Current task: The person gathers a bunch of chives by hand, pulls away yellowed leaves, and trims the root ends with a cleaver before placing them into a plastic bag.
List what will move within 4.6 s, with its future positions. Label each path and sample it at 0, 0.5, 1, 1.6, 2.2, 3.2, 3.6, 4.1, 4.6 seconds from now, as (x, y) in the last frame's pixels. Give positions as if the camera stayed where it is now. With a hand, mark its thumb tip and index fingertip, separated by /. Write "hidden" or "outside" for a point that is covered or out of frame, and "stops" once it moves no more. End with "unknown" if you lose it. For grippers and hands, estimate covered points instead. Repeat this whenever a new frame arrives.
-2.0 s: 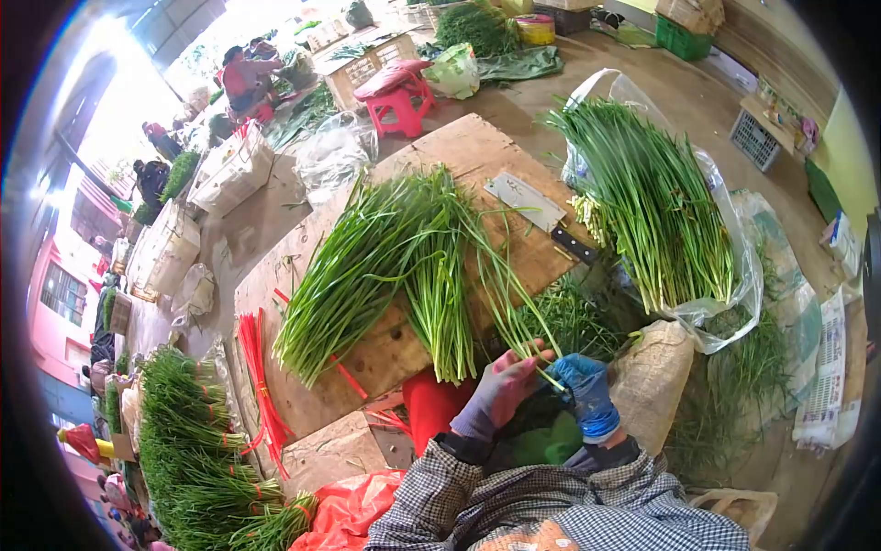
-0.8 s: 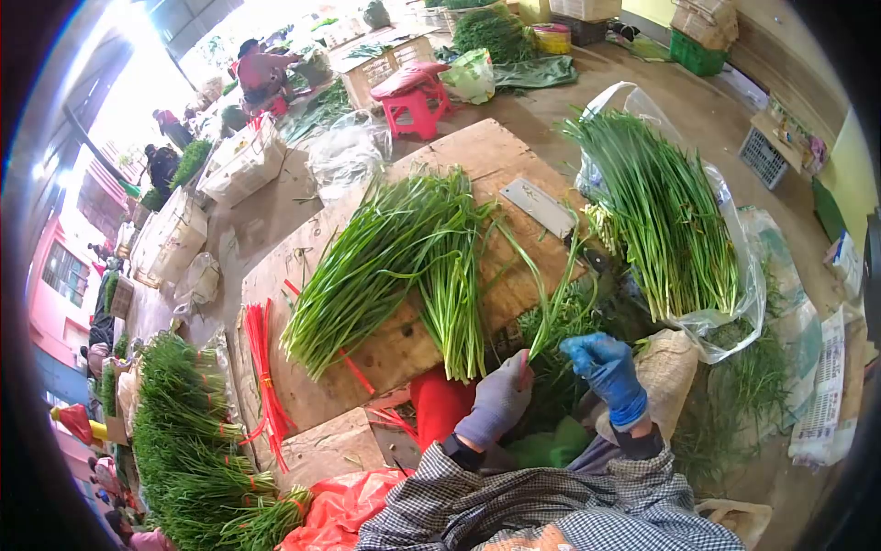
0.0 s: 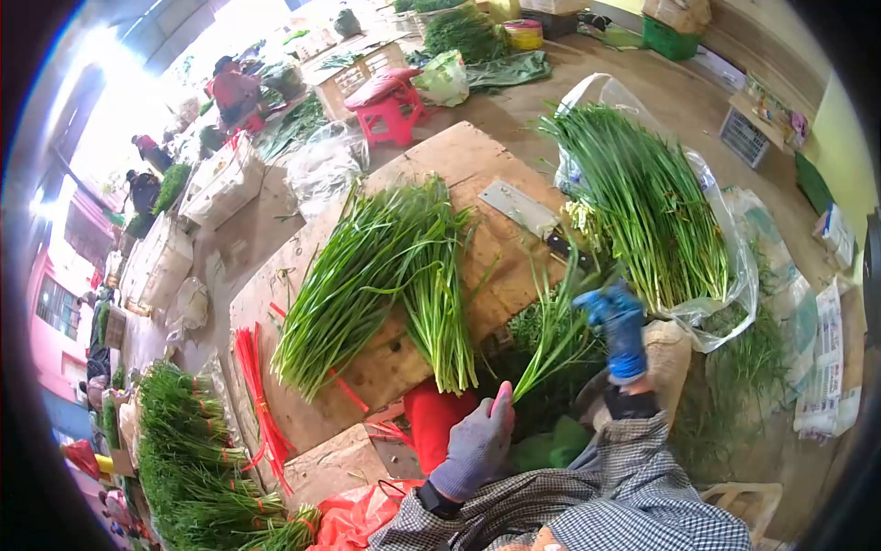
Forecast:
small bunch of chives: (553, 337) (329, 254) (315, 307) hidden hidden hidden hidden hidden hidden
thick bunch of chives: (438, 306) (438, 306) (438, 306) (438, 306) (438, 306) (542, 232) (570, 243) (458, 330) (420, 339)
left hand: (511, 414)/(506, 384) (295, 339)/(276, 290) (283, 369)/(271, 350) (259, 368)/(277, 352) (397, 390)/(361, 361) (334, 347)/(339, 339) (499, 401)/(475, 356) (496, 371)/(501, 371) (452, 383)/(454, 367)
right hand: (591, 297)/(582, 301) (661, 273)/(652, 274) (593, 280)/(586, 284) (547, 315)/(543, 318) (481, 363)/(490, 359) (571, 307)/(569, 303) (607, 327)/(607, 315) (521, 463)/(527, 432) (584, 396)/(587, 385)

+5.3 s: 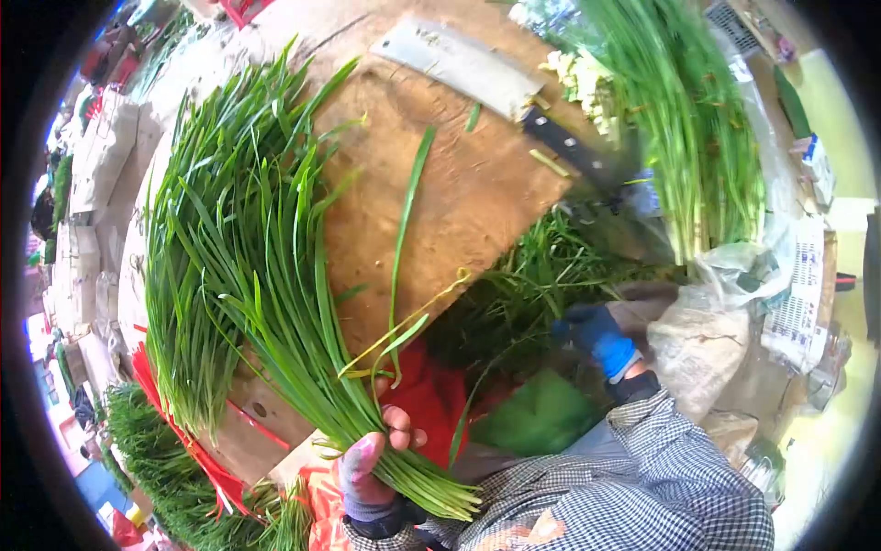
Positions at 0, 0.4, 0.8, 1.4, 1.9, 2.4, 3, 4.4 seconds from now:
thick bunch of chives: (303, 351) (312, 373) (350, 427) (342, 411) (358, 425) (367, 446) (350, 427) (360, 437)
single chive stalk: (496, 364) (619, 377) (656, 431) (441, 441) (417, 433) (419, 454) hidden hidden
left hand: (370, 442)/(373, 384) (365, 460)/(374, 401) (410, 489)/(420, 438) (410, 470)/(410, 430) (392, 474)/(412, 423) (385, 483)/(420, 461) (383, 469)/(408, 445) (485, 492)/(495, 465)
right hand: (554, 328)/(564, 328) (742, 322)/(731, 315) (733, 398)/(705, 390) (585, 436)/(588, 412) (513, 483)/(505, 469) (508, 507)/(503, 488) (571, 458)/(574, 411) (502, 518)/(485, 489)

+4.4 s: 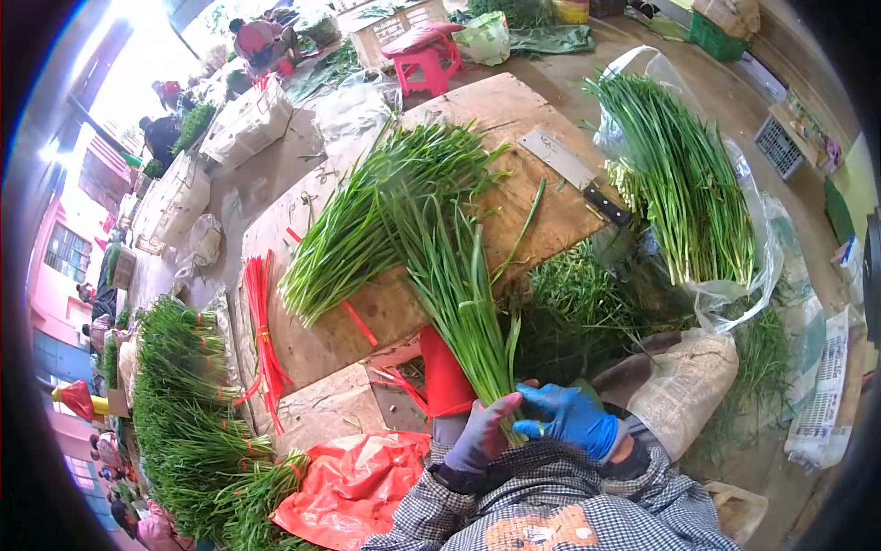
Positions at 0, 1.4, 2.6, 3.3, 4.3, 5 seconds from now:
thick bunch of chives: (461, 310) (418, 302) (414, 304) (419, 294) (443, 306) (442, 297)
yellowed chive leaf: hidden hidden (451, 336) hidden (543, 301) (569, 303)
left hand: (519, 396)/(531, 386) (451, 374)/(465, 353) (451, 386)/(469, 371) (483, 376)/(484, 362) (473, 374)/(488, 366) (477, 367)/(488, 346)
right hand: (524, 427)/(521, 388) (575, 373)/(582, 360) (482, 392)/(480, 393) (478, 364)/(489, 354) (541, 318)/(540, 313) (569, 309)/(569, 303)

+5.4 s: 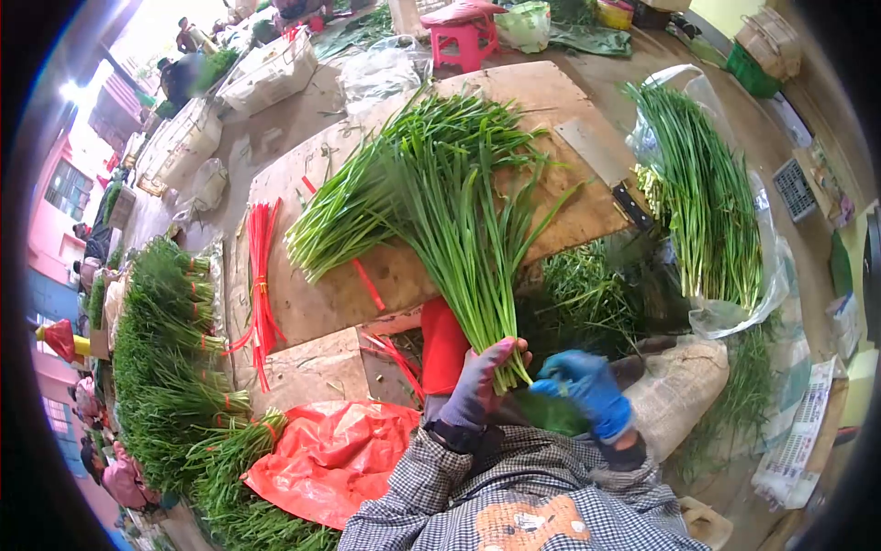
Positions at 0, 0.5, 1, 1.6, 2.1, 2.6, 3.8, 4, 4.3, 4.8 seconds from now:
left hand: (506, 339)/(513, 333) (515, 352)/(518, 333) (505, 344)/(510, 320) (477, 337)/(520, 322) (475, 334)/(516, 319) (473, 331)/(515, 316) (477, 340)/(509, 327) (483, 350)/(517, 331) (480, 349)/(516, 331) (469, 344)/(508, 326)
right hand: (536, 385)/(547, 376) (522, 373)/(528, 376) (635, 331)/(634, 326) (522, 366)/(528, 369) (500, 370)/(514, 364) (509, 365)/(514, 366) (488, 382)/(492, 372) (503, 383)/(505, 377) (495, 366)/(512, 364) (534, 345)/(531, 349)

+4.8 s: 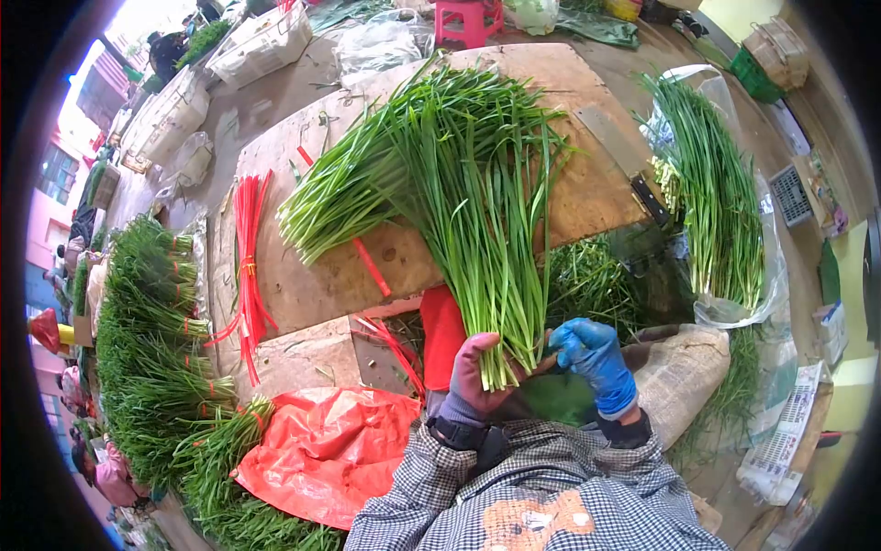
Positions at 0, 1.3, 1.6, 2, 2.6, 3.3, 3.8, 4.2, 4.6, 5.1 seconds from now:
thick bunch of chives: (491, 262) (493, 259) (495, 259) (497, 254) (545, 224) (518, 238) (521, 241) (520, 238) (519, 237) (529, 237)
left hand: (491, 337)/(530, 317) (495, 334)/(529, 313) (497, 334)/(529, 314) (502, 332)/(535, 314) (553, 354)/(515, 304) (535, 334)/(543, 329) (511, 324)/(541, 312) (532, 334)/(544, 319) (548, 335)/(546, 325) (518, 332)/(540, 327)
right hand: (559, 339)/(554, 342) (534, 408)/(533, 400) (588, 394)/(590, 387) (540, 381)/(556, 374) (528, 337)/(532, 295) (544, 305)/(554, 283) (530, 357)/(550, 357) (534, 356)/(544, 359) (550, 336)/(549, 330) (539, 322)/(535, 321)

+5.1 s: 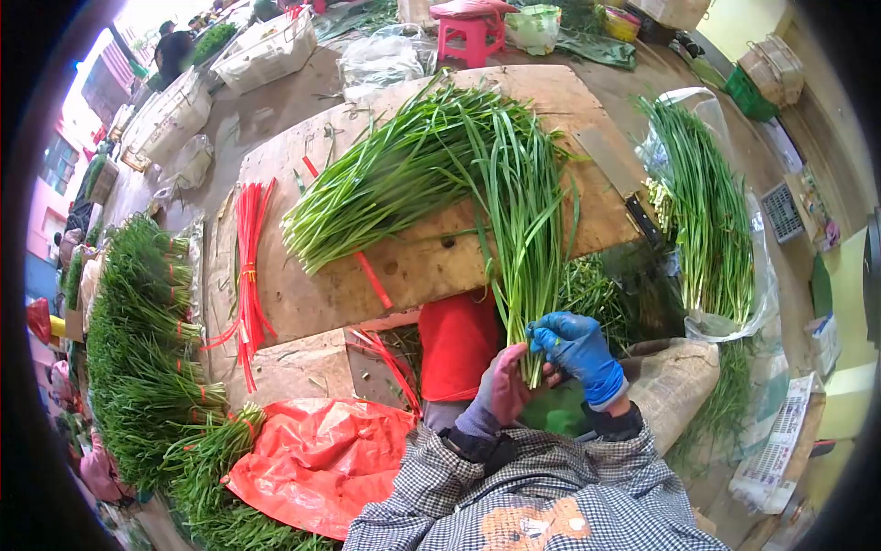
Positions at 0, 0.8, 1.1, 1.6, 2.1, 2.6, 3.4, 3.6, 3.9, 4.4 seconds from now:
left hand: (516, 345)/(537, 341) (509, 340)/(535, 332) (525, 346)/(539, 348) (517, 348)/(530, 351) (510, 338)/(549, 334) (542, 351)/(546, 345) (536, 349)/(539, 332) (528, 337)/(555, 331) (509, 329)/(554, 324) (526, 339)/(561, 340)
right hand: (536, 336)/(532, 335) (535, 338)/(538, 326) (565, 336)/(567, 332) (735, 345)/(736, 347) (562, 385)/(570, 379) (551, 377)/(567, 374) (611, 355)/(614, 360) (597, 371)/(601, 376) (551, 374)/(554, 370) (541, 363)/(549, 357)

